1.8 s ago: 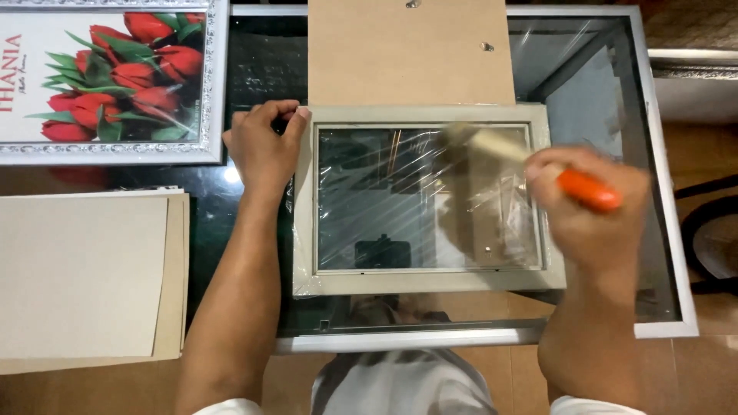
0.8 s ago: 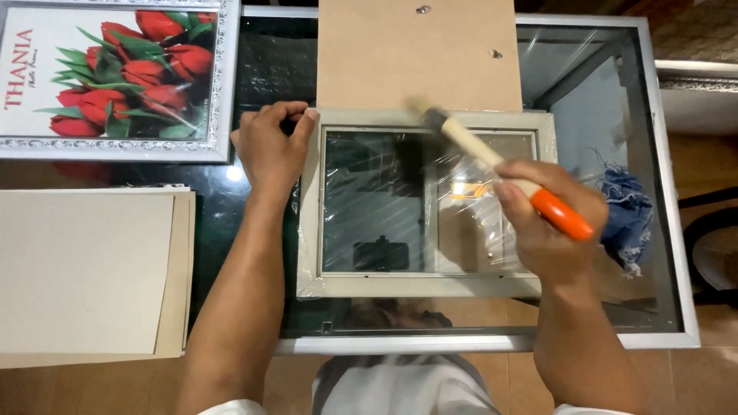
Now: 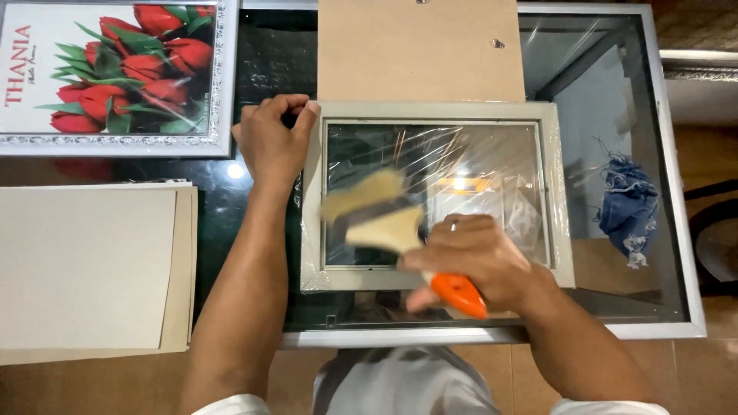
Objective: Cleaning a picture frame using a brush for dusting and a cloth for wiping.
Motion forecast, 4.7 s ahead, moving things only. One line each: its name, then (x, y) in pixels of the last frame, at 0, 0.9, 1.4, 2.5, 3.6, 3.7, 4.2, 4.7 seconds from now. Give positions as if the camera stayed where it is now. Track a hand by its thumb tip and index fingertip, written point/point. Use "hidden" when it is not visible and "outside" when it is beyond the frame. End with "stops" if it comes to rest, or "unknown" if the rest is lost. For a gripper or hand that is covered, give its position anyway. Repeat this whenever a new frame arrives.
wide paintbrush with orange-tipped handle: (394, 234) (387, 287) (445, 130) (390, 233) (442, 238) (470, 297) (472, 235) (490, 188)
right hand: (407, 304)/(398, 265) (464, 318)/(421, 289) (433, 195)/(443, 157) (410, 295)/(405, 257) (465, 275)/(460, 256) (522, 320)/(492, 298) (485, 266)/(487, 259) (506, 210)/(506, 200)

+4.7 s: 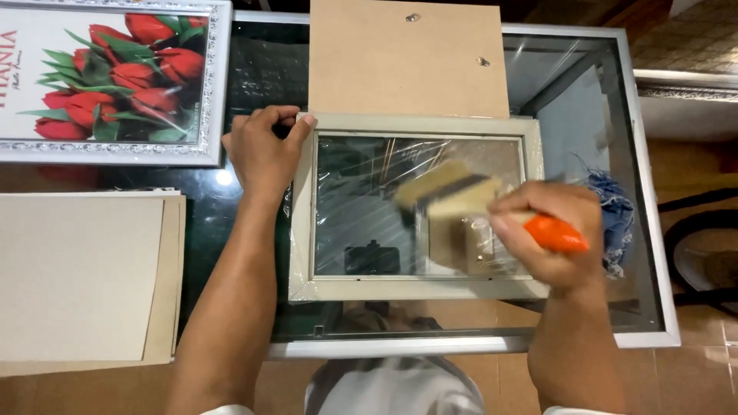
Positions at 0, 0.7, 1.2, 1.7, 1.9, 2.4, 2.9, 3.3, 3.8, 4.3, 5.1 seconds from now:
wide paintbrush with orange-tipped handle: (476, 204) (575, 284) (562, 247) (443, 241) (617, 227) (450, 204) (387, 175) (625, 167) (440, 151) (591, 120) (625, 125)
left hand: (310, 119)/(299, 117) (311, 118)/(299, 116) (307, 118)/(297, 119) (309, 119)/(297, 119) (308, 119)/(298, 120) (302, 118)/(298, 122) (305, 119)/(299, 119) (303, 116)/(298, 121) (299, 116)/(297, 120) (298, 115)/(296, 119) (325, 128)/(303, 115)
right hand: (491, 225)/(491, 215) (615, 271)/(601, 286) (597, 262)/(589, 261) (484, 263)/(471, 245) (681, 232)/(673, 222) (487, 223)/(481, 205) (412, 209)/(423, 175) (691, 175)/(683, 165) (477, 167)/(475, 145) (625, 126)/(640, 134) (713, 157)/(719, 131)

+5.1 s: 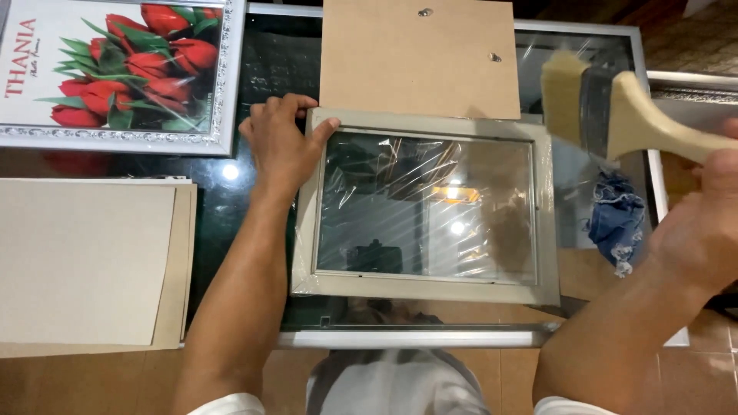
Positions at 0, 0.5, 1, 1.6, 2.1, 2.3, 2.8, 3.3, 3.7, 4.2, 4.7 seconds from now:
wide paintbrush with orange-tipped handle: (640, 121) (483, 147) (418, 250) (406, 280) (399, 171) (435, 291) (367, 169) (450, 152) (518, 235) (398, 162) (483, 156)
left hand: (336, 122)/(314, 109) (336, 121)/(311, 104) (329, 129)/(313, 103) (329, 127)/(314, 101) (324, 121)/(314, 103) (319, 116)/(315, 101) (293, 98)/(312, 106) (330, 130)/(316, 101) (326, 125)/(314, 103) (310, 112)/(312, 103) (323, 114)/(313, 106)
right hand: (731, 153)/(737, 127) (474, 169)/(482, 143) (414, 262)/(403, 240) (410, 292)/(389, 276) (392, 211)/(395, 170) (447, 295)/(413, 284) (365, 225)/(364, 171) (443, 183)/(452, 150) (529, 234)/(517, 231) (403, 209)/(397, 172) (487, 182)/(492, 154)

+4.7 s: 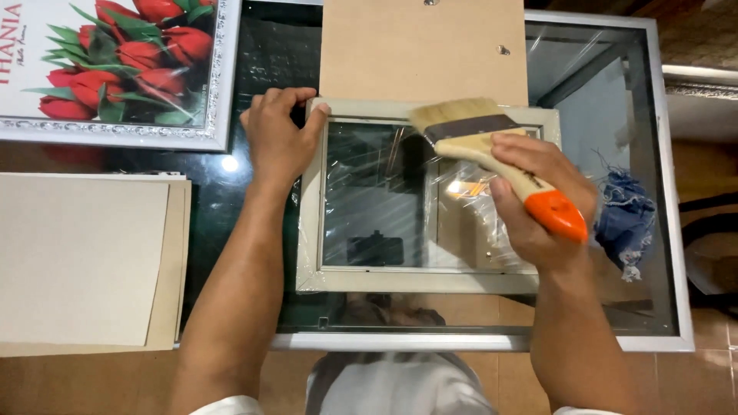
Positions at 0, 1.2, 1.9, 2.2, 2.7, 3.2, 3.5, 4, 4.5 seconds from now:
wide paintbrush with orange-tipped handle: (490, 156) (598, 304) (583, 104) (528, 230) (495, 189) (477, 127) (394, 231) (397, 197) (432, 134)
left hand: (322, 108)/(313, 98) (322, 107)/(312, 97) (323, 107)/(311, 96) (323, 108)/(313, 96) (322, 108)/(313, 97) (324, 113)/(313, 98) (321, 108)/(313, 98) (307, 106)/(308, 93) (313, 103)/(311, 99)
right hand: (494, 183)/(499, 154) (603, 307)/(581, 303) (559, 132)/(587, 117) (564, 201)/(534, 206) (545, 191)/(527, 164) (498, 169)/(499, 137) (449, 207)/(424, 197) (447, 217)/(433, 200) (433, 184)/(434, 166)

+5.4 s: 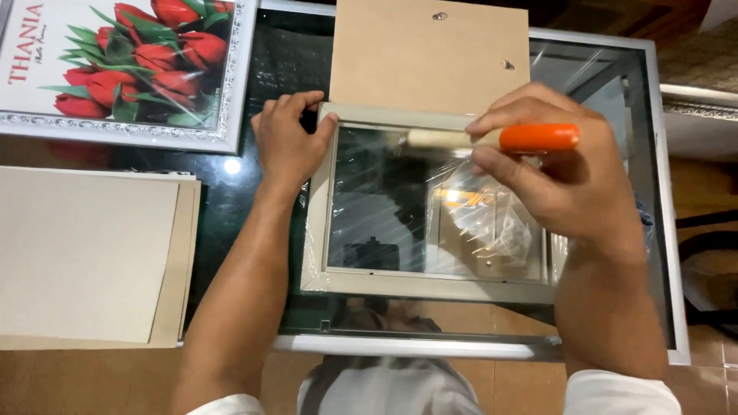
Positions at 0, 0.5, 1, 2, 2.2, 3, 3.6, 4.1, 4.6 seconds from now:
wide paintbrush with orange-tipped handle: (461, 141) (451, 105) (489, 209) (571, 94) (554, 234) (566, 200) (557, 223) (534, 221) (525, 138)
right hand: (471, 163)/(470, 136) (447, 133)/(453, 109) (510, 211)/(507, 186) (595, 100)/(615, 77) (603, 211)/(593, 196) (609, 177)/(602, 163) (592, 211)/(582, 204) (584, 220)/(570, 204) (553, 146)/(563, 123)

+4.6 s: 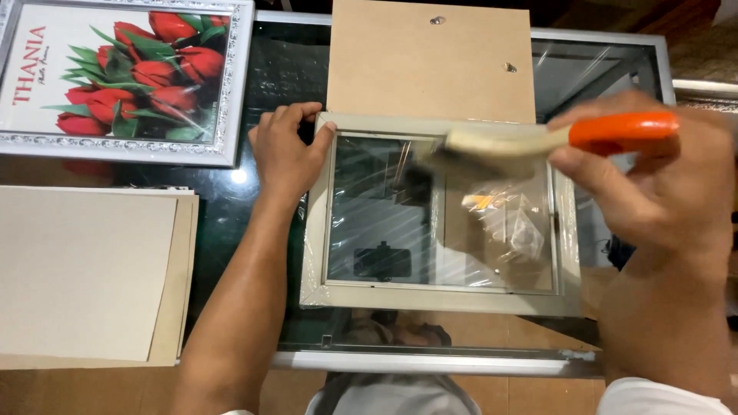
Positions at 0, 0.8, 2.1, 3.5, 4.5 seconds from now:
wide paintbrush with orange-tipped handle: (525, 146) (448, 265) (370, 177) (473, 79) (525, 230)
left hand: (326, 128)/(318, 111) (323, 124)/(317, 113) (312, 115)/(309, 107) (325, 123)/(317, 113) (327, 122)/(318, 111)
right hand: (554, 155)/(564, 130) (484, 233)/(475, 228) (370, 147)/(382, 139) (493, 103)/(510, 82) (582, 207)/(568, 204)

